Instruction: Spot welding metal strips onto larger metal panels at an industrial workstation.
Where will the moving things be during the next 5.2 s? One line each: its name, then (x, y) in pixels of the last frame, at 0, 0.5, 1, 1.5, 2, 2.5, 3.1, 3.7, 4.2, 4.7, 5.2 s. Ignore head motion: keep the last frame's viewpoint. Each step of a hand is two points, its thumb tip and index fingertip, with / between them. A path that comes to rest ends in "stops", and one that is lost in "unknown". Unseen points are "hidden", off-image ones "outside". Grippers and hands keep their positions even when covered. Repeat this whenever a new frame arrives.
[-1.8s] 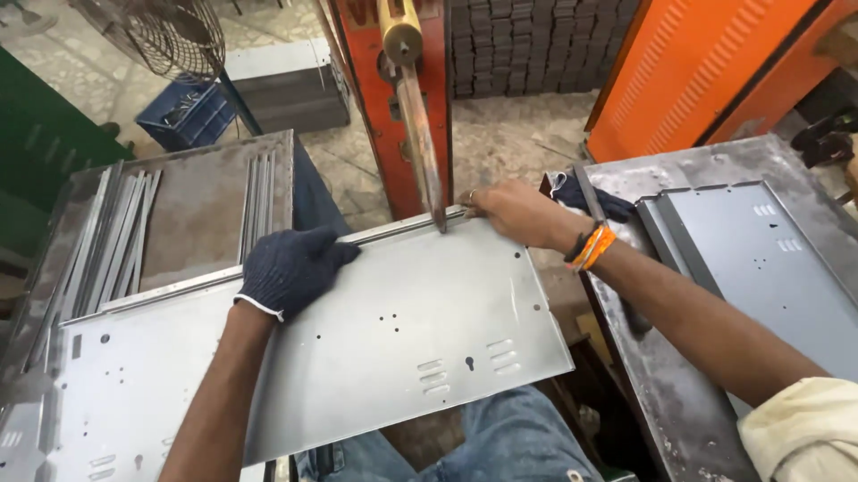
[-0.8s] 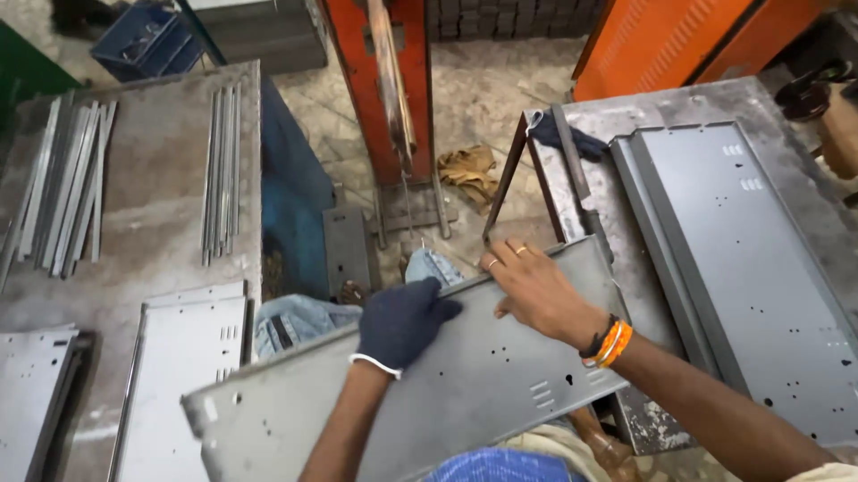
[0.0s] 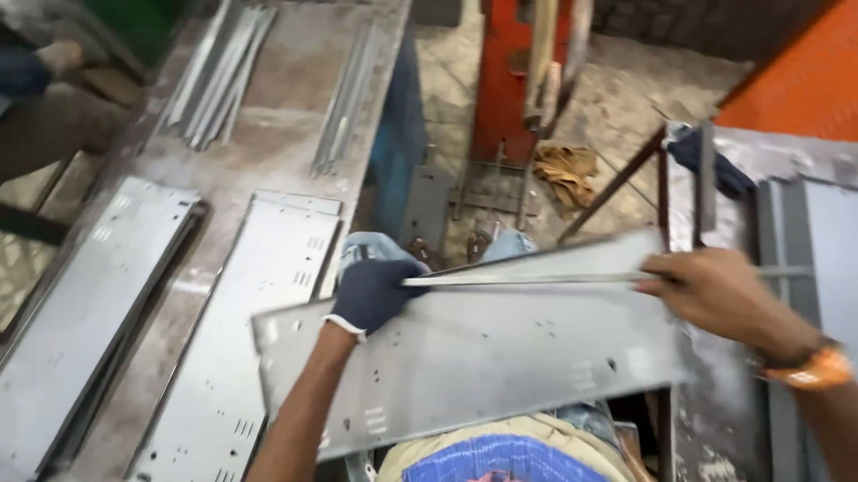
grey vented metal panel: (476, 351) (225, 343) (277, 236) stops
grey vented metal panel: (834, 308) (834, 308) (834, 308) (834, 308) outside outside (821, 174) (625, 132) (547, 89) (548, 81) (538, 83)
long square metal bar: (610, 277) (515, 233) (487, 274) (795, 359) (774, 344) outside outside outside (836, 123) (766, 128) (567, 59)
left hand: (420, 287)/(414, 278) (157, 336)/(153, 336) (464, 259)/(474, 252) (653, 298)/(656, 299) (646, 315)/(647, 322) (693, 309)/(696, 297) (641, 215)/(660, 197) (541, 200)/(574, 172) (527, 153)/(553, 124) (525, 168)/(549, 139) (526, 171)/(551, 139)
right hand: (646, 287)/(648, 270) (564, 258)/(572, 255) (537, 299)/(552, 295) (752, 326)/(770, 327) (739, 329)/(765, 328) outside outside outside (787, 123)/(767, 127) (735, 115)/(747, 110) (584, 62)/(616, 34)

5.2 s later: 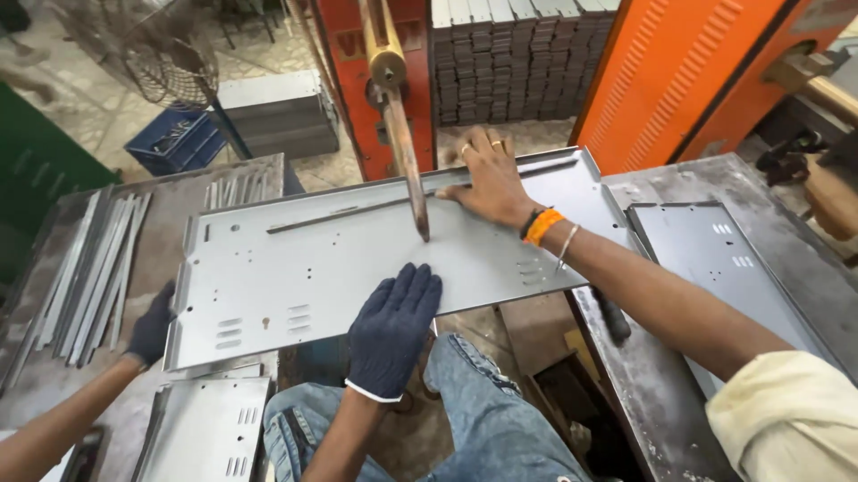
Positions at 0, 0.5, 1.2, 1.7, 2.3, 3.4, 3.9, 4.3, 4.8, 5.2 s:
grey vented metal panel: (389, 257) (405, 254) (409, 243) (408, 261) (412, 278) (402, 266) (400, 267) (395, 271) (410, 279) (425, 332)
long square metal bar: (422, 197) (428, 180) (438, 173) (427, 184) (411, 194) (386, 196) (386, 197) (382, 197) (389, 195) (404, 237)
thin metal strip: hidden hidden (238, 243) (259, 348) (254, 317) (383, 205) (386, 204) (383, 203) (389, 201) (404, 242)
left hand: (420, 313)/(431, 278) (370, 366)/(365, 353) (241, 305)/(237, 310) (249, 388)/(264, 387) (46, 464)/(47, 436) (211, 250)/(215, 236) (215, 246)/(221, 228) (240, 241)/(239, 231) (236, 240)/(230, 241) (242, 284)/(239, 284)
right hand: (438, 196)/(454, 168) (437, 177)/(455, 180) (466, 182)/(480, 180) (443, 184)/(447, 178) (432, 187)/(430, 183) (418, 194)/(426, 184) (409, 202)/(430, 189) (432, 184)/(443, 178) (520, 163)/(529, 160) (555, 208)/(564, 207)

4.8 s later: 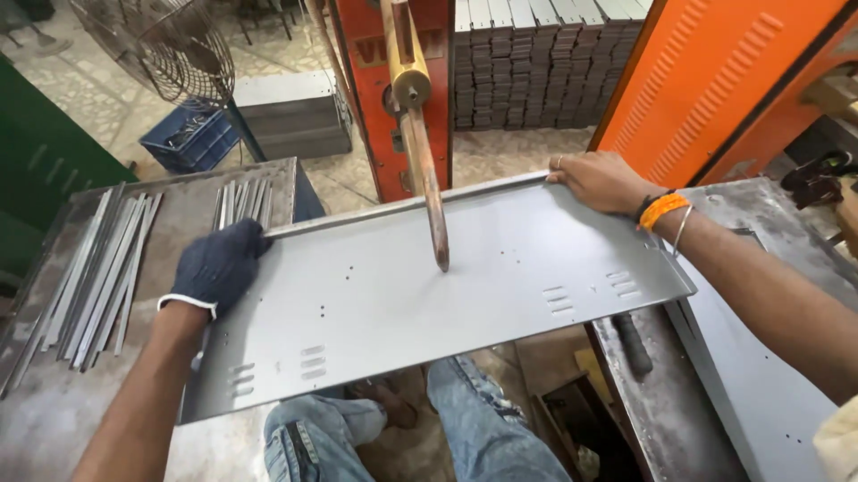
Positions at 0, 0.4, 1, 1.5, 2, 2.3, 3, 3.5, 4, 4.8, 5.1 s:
grey vented metal panel: (436, 292) (451, 347) (463, 346) (533, 338) (552, 342) (605, 332) (582, 321) (400, 370) (372, 371) (281, 417) (294, 408)
long square metal bar: (416, 204) (431, 248) (443, 245) (528, 241) (537, 244) (575, 239) (542, 228) (392, 267) (335, 272) (261, 318) (265, 319)
thin metal strip: (416, 210) (431, 253) (443, 252) (527, 247) (537, 250) (576, 247) (542, 234) (392, 273) (334, 278) (261, 325) (264, 326)
left hand: (260, 242)/(254, 243) (266, 288)/(262, 287) (282, 283)/(273, 283) (368, 261)/(360, 261) (382, 270)/(366, 273) (411, 249)/(406, 255) (370, 240)/(372, 243) (229, 266)/(229, 259) (415, 266)/(400, 267) (331, 305)/(317, 311) (334, 309)/(321, 314)
right hand: (551, 177)/(559, 175) (587, 226)/(595, 225) (595, 225)/(608, 224) (560, 241)/(569, 236) (570, 248)/(588, 245) (605, 237)/(627, 236) (584, 230)/(605, 222) (507, 249)/(518, 241) (480, 252)/(503, 252) (492, 263)/(491, 261) (497, 261)/(488, 260)

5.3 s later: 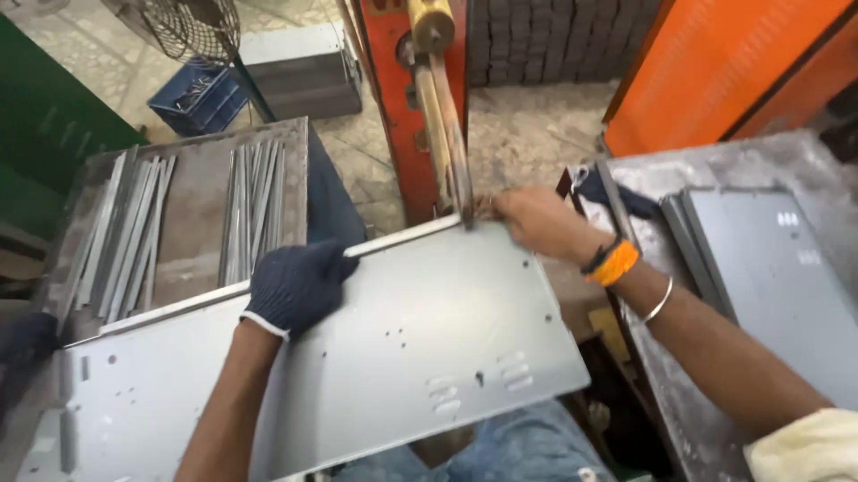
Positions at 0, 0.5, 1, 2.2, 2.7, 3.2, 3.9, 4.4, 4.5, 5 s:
grey vented metal panel: (322, 359) (360, 444) outside outside outside outside (196, 427) stops
grey vented metal panel: (784, 295) (784, 295) (784, 295) (784, 295) (784, 295) (784, 295) (784, 295) outside outside outside
long square metal bar: (288, 273) (326, 334) (440, 409) (496, 383) (525, 339) (459, 388) (567, 398) (757, 415) (759, 405) outside
thin metal strip: (288, 280) (326, 341) hidden hidden hidden hidden hidden hidden hidden hidden
left hand: (352, 266)/(337, 273) (404, 325)/(390, 327) (476, 423)/(453, 409) (413, 443)/(400, 422) unknown
right hand: (511, 219)/(503, 218) (527, 300)/(518, 276) (536, 415)/(518, 372) (457, 421)/(462, 403) (576, 361)/(584, 351) (475, 399)/(490, 386) (535, 405)/(548, 386) (714, 364)/(724, 361) (707, 366)/(724, 360) (785, 336)/(818, 338)

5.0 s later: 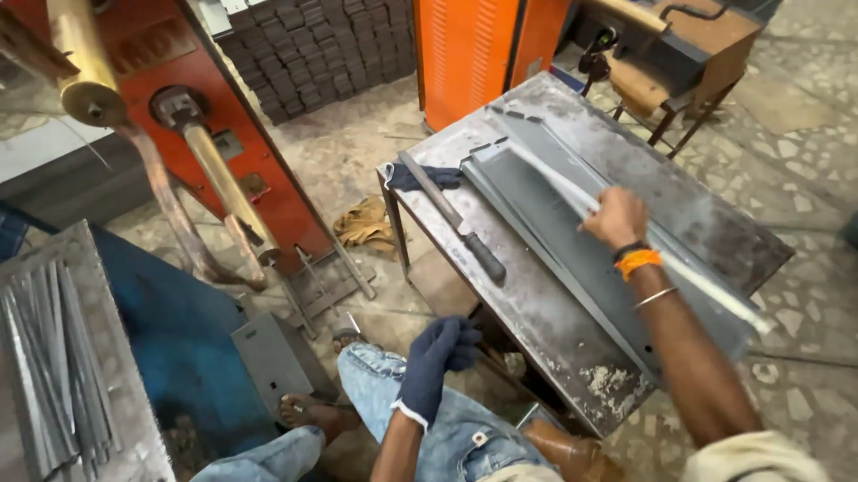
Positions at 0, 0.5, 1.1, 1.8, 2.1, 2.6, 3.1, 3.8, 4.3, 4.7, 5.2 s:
grey vented metal panel: (617, 248) (485, 188) (363, 289) (190, 329) (200, 315) (199, 304) (229, 287) (265, 277) (248, 276) (241, 284) (258, 292)
long square metal bar: (637, 234) (669, 113) (522, 222) (483, 112) (420, 158) (247, 250) (227, 226) (249, 193) (245, 200) (236, 201) (244, 206)
thin metal strip: hidden hidden hidden hidden hidden hidden hidden hidden (68, 366) (89, 354) (15, 419)
left hand: (450, 324)/(466, 322) (463, 283)/(468, 264) (265, 413)/(270, 380) (232, 376)/(225, 343) (246, 369)/(235, 340) (247, 368)/(238, 336) (238, 365)/(232, 339) (110, 438)/(58, 453) (107, 431)/(101, 438) (154, 420)/(149, 432) outside
right hand: (576, 229)/(596, 220) (568, 232)/(565, 208) (534, 173)/(505, 189) (466, 129)/(472, 152) (361, 196)/(372, 167) (242, 242)/(219, 243) (236, 216)/(244, 212) (255, 185)/(265, 184) (273, 197)/(272, 186) (263, 195)/(260, 187) (246, 210)/(250, 197)

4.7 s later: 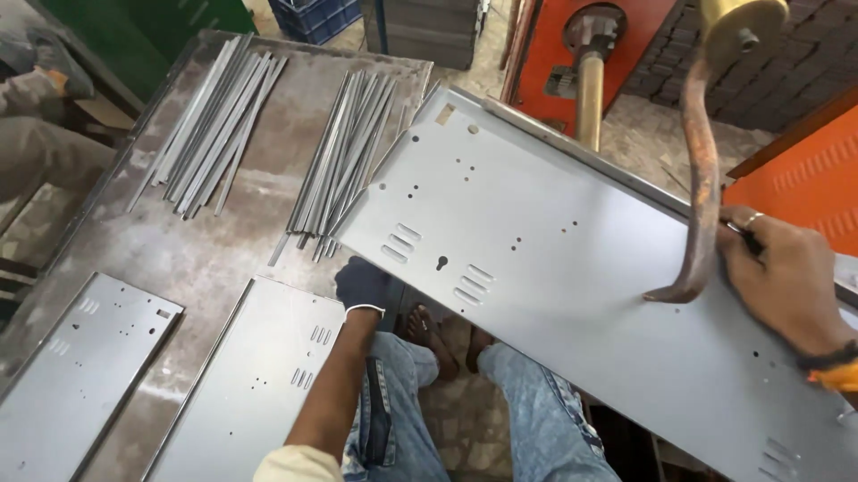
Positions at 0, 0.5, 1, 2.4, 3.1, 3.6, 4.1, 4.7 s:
grey vented metal panel: (597, 281) (635, 326) (637, 326) (643, 331) (632, 343) (633, 400) (656, 445) (659, 464)
long square metal bar: (677, 208) (705, 233) (660, 218) (676, 229) (656, 226) (651, 274) (672, 311) (674, 325)
thin metal strip: (382, 181) (329, 196) hidden (666, 238) (651, 234) (647, 282) (668, 318) (671, 333)
left hand: (376, 268)/(365, 272) (292, 320)/(299, 314) unknown
right hand: (725, 233)/(721, 218) (713, 244)/(713, 226) (700, 234)/(701, 212) (695, 233)/(694, 216) outside outside outside outside

